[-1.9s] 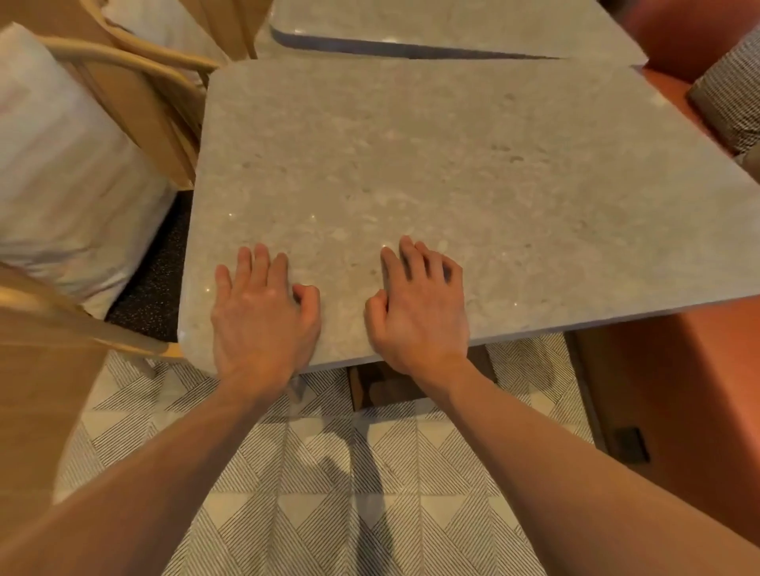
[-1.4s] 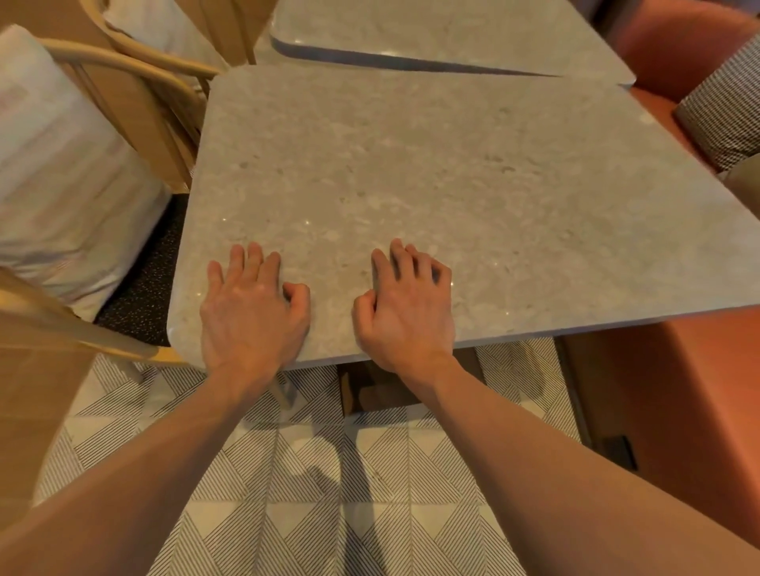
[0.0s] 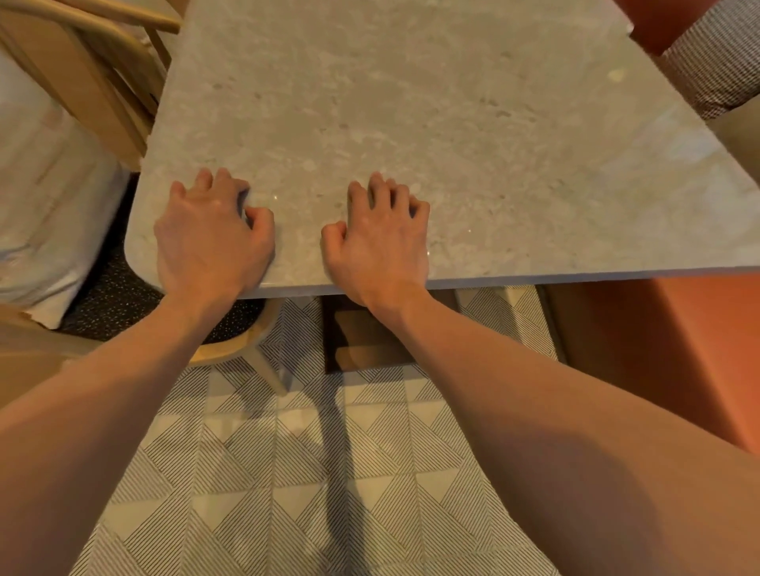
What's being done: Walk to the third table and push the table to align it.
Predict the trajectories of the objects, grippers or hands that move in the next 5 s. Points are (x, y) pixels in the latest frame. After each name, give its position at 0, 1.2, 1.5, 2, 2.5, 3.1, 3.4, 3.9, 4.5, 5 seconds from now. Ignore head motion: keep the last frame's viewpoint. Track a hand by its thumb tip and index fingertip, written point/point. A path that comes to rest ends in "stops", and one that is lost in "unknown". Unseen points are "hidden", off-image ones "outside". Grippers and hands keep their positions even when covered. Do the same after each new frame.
grey marble-top table: (416, 113) (442, 148) (442, 148) (442, 148) (442, 148) (442, 148) (442, 148) (442, 148) (455, 159) (466, 160)
left hand: (252, 203)/(238, 189) outside outside outside (681, 38)/(667, 43) (686, 103)/(679, 101) (711, 122)/(719, 116) (722, 158)/(712, 164) (728, 162)/(685, 170) (733, 160)/(690, 171)
right hand: (340, 221)/(359, 195) outside outside outside outside/(670, 5) (646, 79)/(654, 80) (658, 90)/(666, 89) (661, 83)/(659, 105) (654, 74)/(631, 94) (659, 75)/(635, 93)

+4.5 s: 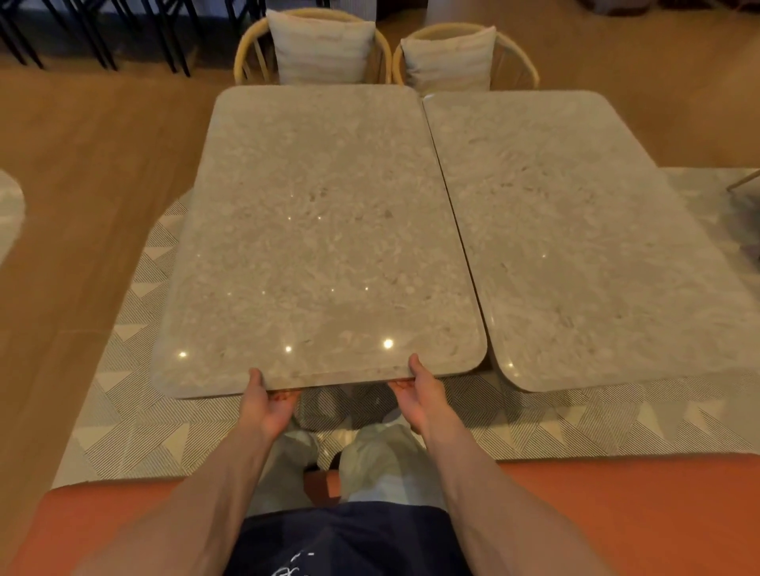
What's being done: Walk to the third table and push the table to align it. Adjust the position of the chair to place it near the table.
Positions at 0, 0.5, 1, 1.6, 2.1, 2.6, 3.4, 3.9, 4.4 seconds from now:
grey marble-top table: (323, 214) (322, 220) (320, 223) (322, 228) (321, 239) (330, 230) stops
left hand: (259, 365)/(283, 364) (263, 376)/(284, 372) (263, 384)/(283, 379) (262, 394)/(283, 389) (262, 416)/(281, 409) (247, 337)/(265, 357) (273, 269)/(291, 269) (168, 165)/(184, 162) outside
right hand: (404, 359)/(401, 359) (410, 372)/(408, 369) (410, 379)/(407, 376) (412, 388)/(409, 385) (414, 407)/(409, 402) (424, 398)/(415, 407) (332, 272)/(325, 277) (220, 167)/(208, 169) (11, 53)/(7, 63)

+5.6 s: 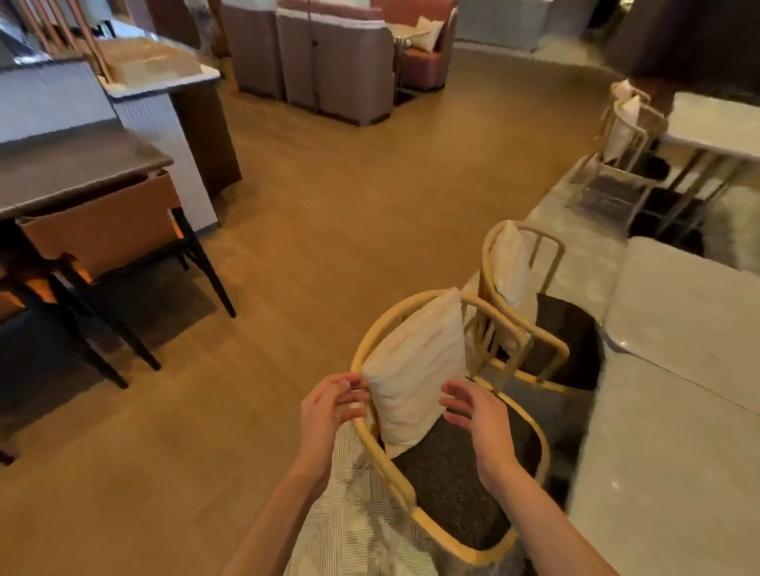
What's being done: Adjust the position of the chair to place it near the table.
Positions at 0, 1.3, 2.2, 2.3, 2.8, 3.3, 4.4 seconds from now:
grey marble-top table: (683, 487) (683, 487) (683, 487) (683, 487) outside (754, 471) (749, 468)
left hand: (341, 379)/(361, 376) (510, 247)/(514, 259) (623, 371)/(595, 383) (627, 376)/(602, 390) (628, 387)/(619, 390) (627, 384)/(617, 394) (616, 378)/(608, 390)
right hand: (463, 381)/(444, 380) (517, 298)/(515, 295) (596, 451)/(577, 472) (598, 465)/(581, 476) (604, 483)/(601, 484) (604, 479)/(603, 485) (590, 470)/(589, 475)

